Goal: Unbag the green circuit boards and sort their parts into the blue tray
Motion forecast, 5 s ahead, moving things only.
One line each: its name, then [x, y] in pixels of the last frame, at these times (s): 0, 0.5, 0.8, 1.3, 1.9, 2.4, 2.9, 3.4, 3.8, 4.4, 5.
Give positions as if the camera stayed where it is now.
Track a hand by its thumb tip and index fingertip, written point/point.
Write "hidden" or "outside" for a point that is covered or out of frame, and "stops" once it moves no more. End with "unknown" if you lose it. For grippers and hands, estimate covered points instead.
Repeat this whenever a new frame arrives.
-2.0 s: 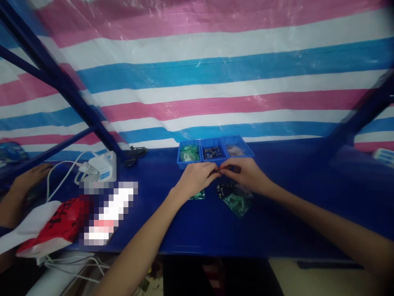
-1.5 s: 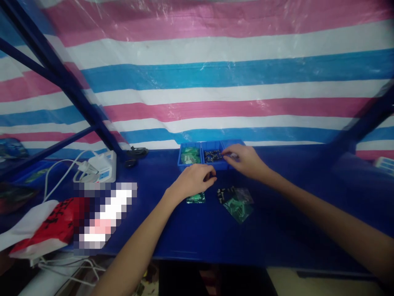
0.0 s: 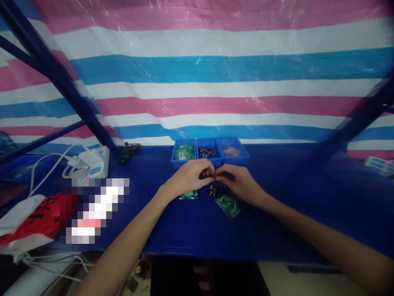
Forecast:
small black component: [214, 175] [215, 171] [218, 169] [217, 170] [218, 170] [215, 170] [204, 151] [204, 150] hidden hidden hidden
left hand: [213, 178]/[213, 176] [213, 172]/[217, 170] [215, 172]/[216, 171] [214, 170]/[219, 173] [215, 170]/[218, 167] [215, 175]/[212, 171] [204, 169]/[202, 168] [203, 169]/[201, 168] [211, 197]/[209, 186] [213, 185]/[209, 184] [218, 184]/[213, 181]
right hand: [218, 177]/[215, 177] [218, 173]/[217, 177] [221, 169]/[219, 171] [221, 171]/[218, 170] [220, 170]/[218, 176] [219, 170]/[216, 172] [207, 148]/[205, 153] [208, 149]/[206, 152] [222, 175]/[219, 176] [218, 185]/[214, 185] [220, 181]/[216, 180]

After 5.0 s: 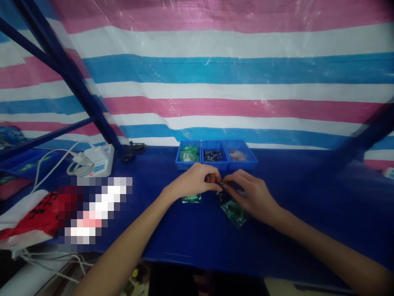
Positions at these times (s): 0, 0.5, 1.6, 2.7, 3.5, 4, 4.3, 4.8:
small black component: [221, 183] [224, 180] [225, 182] [227, 176] [230, 175] [223, 165] [208, 151] [207, 153]
left hand: [225, 189]/[220, 186] [224, 183]/[222, 183] [222, 182]/[229, 181] [226, 178]/[227, 177] [230, 177]/[231, 175] [219, 178]/[219, 169] [214, 182]/[213, 178] [213, 181]/[212, 178]
right hand: [228, 185]/[223, 184] [227, 183]/[223, 184] [226, 182]/[229, 189] [229, 177]/[225, 179] [230, 174]/[227, 182] [226, 166]/[224, 167] [213, 151]/[210, 154] [212, 153]/[208, 156]

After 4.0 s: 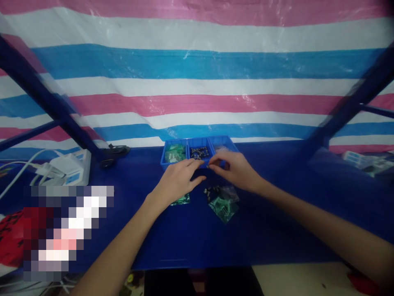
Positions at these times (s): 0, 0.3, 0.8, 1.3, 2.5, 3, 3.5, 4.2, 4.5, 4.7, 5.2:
small black component: [208, 164] [194, 150] [192, 152] [192, 151] hidden hidden hidden hidden hidden hidden hidden
small black component: hidden hidden hidden hidden hidden hidden [207, 189] [209, 181] stops
left hand: [204, 177]/[205, 168] [201, 181]/[200, 178] [200, 181]/[198, 178] [199, 181]/[198, 178] [199, 181]/[196, 181] [202, 187]/[199, 186] [203, 188]/[207, 181] [210, 182]/[208, 183] [211, 180]/[211, 181] [210, 183]/[213, 181] [209, 181]/[210, 184]
right hand: [210, 165]/[209, 166] [198, 149]/[195, 153] [198, 151]/[194, 155] [196, 152]/[194, 155] [212, 177]/[208, 178] [214, 190]/[208, 190] [214, 191]/[210, 191] [212, 186]/[209, 180] [212, 184]/[214, 179] [214, 182]/[214, 179] [215, 183]/[209, 179]

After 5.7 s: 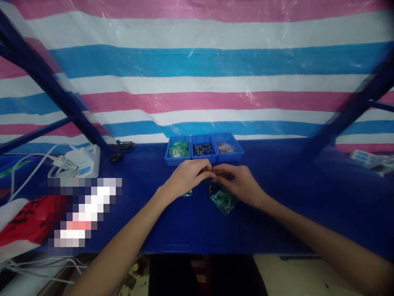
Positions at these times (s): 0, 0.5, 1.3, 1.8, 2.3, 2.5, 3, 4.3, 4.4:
left hand: [214, 175]/[210, 174] [213, 170]/[214, 170] [214, 171]/[213, 170] [215, 178]/[208, 177] [212, 176]/[208, 177] [214, 177]/[208, 177] [215, 175]/[213, 169] [221, 175]/[213, 180] [220, 176]/[212, 182]
right hand: [216, 177]/[210, 172] [215, 175]/[219, 181] [216, 173]/[216, 174] [217, 174]/[214, 174] [217, 173]/[215, 175] [217, 172]/[214, 171] [217, 172]/[216, 172] [220, 175]/[214, 175] [219, 175]/[214, 175]

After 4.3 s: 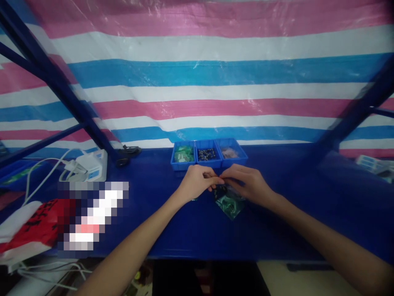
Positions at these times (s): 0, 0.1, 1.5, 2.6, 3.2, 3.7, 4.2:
small black component: hidden hidden hidden [215, 180] [217, 178] [219, 174] [219, 173]
left hand: [227, 180]/[219, 185] [227, 181]/[218, 187] [221, 202]/[214, 190] [211, 184]/[213, 183] [218, 183]/[214, 177] [217, 176]/[219, 174] [218, 175]/[219, 175]
right hand: [226, 180]/[220, 180] [225, 180]/[220, 180] [221, 189]/[217, 189] [219, 184]/[216, 186] [220, 178]/[220, 184] [222, 176]/[222, 177] [223, 177]/[221, 177]

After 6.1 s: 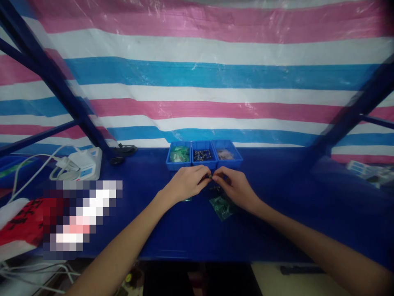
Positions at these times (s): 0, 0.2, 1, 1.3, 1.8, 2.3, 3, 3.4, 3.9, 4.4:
left hand: [210, 180]/[209, 178] [207, 183]/[204, 183] [200, 182]/[196, 181] [196, 197]/[195, 190] [203, 185]/[205, 182] [212, 182]/[214, 178] [212, 180]/[215, 177] [213, 179]/[214, 178] [215, 183]/[214, 180] [212, 180]/[212, 177]
right hand: [215, 177]/[214, 180] [212, 181]/[212, 183] [206, 148]/[200, 149] [216, 177]/[212, 178] [216, 186]/[210, 186] [216, 184]/[212, 183] [216, 180]/[216, 184] [220, 180]/[215, 177] [218, 180]/[215, 180] [216, 180]/[217, 182]

